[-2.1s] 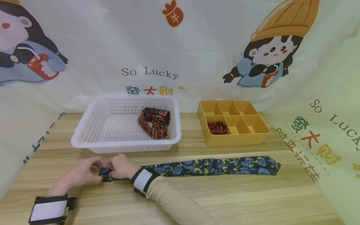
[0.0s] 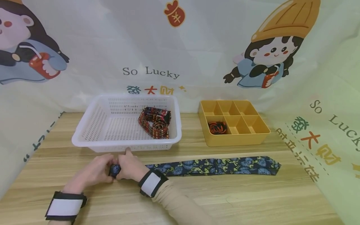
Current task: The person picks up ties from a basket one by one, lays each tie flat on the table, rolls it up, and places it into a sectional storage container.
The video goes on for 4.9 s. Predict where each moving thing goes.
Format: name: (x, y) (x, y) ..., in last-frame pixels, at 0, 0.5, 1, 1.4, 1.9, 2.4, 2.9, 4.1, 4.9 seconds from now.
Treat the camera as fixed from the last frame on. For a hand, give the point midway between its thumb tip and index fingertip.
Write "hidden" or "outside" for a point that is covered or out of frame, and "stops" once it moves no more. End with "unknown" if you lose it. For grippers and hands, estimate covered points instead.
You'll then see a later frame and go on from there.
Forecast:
navy blue floral tie: (196, 167) (197, 167) (196, 167) (196, 167) (198, 166) (198, 168) (197, 168) (189, 169) (194, 168)
left hand: (116, 169) (118, 166) (119, 167) (117, 169) (124, 167) (127, 167) (128, 170) (128, 171) (131, 169)
right hand: (118, 169) (120, 169) (121, 168) (124, 168) (126, 168) (128, 168) (130, 170) (184, 157) (146, 168)

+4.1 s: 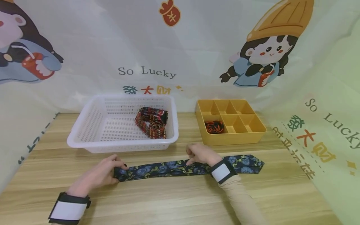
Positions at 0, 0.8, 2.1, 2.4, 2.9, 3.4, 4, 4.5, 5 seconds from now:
navy blue floral tie: (186, 168) (191, 167) (193, 167) (194, 167) stops
left hand: (124, 171) (128, 169) (133, 169) (134, 169) (138, 169) (141, 168) (140, 170) (142, 171) (144, 170)
right hand: (181, 157) (143, 168) (136, 170) (134, 170) (139, 171) (139, 168) (143, 168) (144, 166) (149, 165)

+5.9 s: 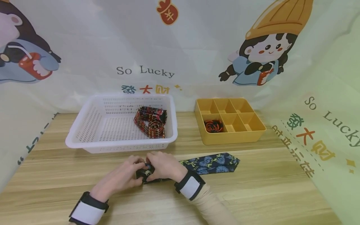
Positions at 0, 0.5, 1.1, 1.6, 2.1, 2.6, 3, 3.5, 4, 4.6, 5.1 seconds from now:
navy blue floral tie: (191, 165) (179, 169) (185, 167) (184, 168) (183, 167) (184, 168) (182, 169) (186, 165) (191, 163) (160, 170) (160, 169)
left hand: (143, 169) (143, 170) (148, 169) (148, 170) (146, 171) (147, 169) (148, 169) (149, 169) (150, 169) (152, 170) (154, 169)
right hand: (147, 169) (175, 162) (214, 156) (212, 154) (211, 153) (209, 153) (206, 154) (149, 163) (156, 165) (159, 167) (159, 165)

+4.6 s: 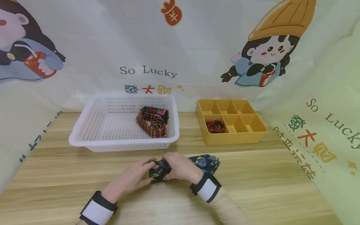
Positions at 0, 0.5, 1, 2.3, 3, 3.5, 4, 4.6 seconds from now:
navy blue floral tie: (162, 169) (161, 169) (163, 168) (176, 165) (181, 164) (182, 161) (180, 165) (173, 162)
left hand: (153, 169) (155, 168) (157, 169) (160, 166) (168, 161) (173, 162) (174, 159) (164, 149)
right hand: (161, 167) (161, 164) (161, 165) (191, 152) (191, 151) (185, 147) (174, 145) (169, 155)

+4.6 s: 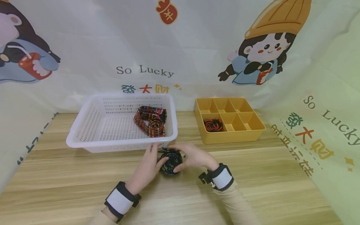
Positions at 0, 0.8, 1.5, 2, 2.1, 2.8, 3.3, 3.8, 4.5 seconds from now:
navy blue floral tie: (172, 161) (181, 165) (197, 172) (232, 118) (232, 115) (227, 119) (228, 119) (226, 122) (232, 122)
left hand: (162, 148) (177, 145) (205, 135) stops
right hand: (167, 155) (175, 161) (190, 165) (223, 119) (224, 114) (220, 118) (220, 119) (219, 121) (207, 129)

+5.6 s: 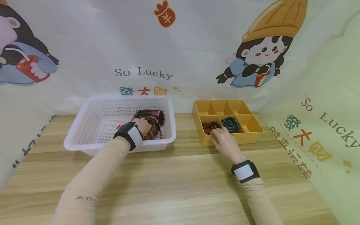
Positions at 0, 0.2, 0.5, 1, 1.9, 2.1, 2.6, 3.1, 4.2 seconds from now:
red multicolored plaid tie: (151, 123) (151, 123) (144, 125) (171, 131) (190, 133) (194, 131) (184, 135) (179, 152) (169, 176)
right hand: (204, 135) (204, 135) (203, 135) (172, 131) (213, 114) (221, 114) (240, 124) (242, 138) (253, 162)

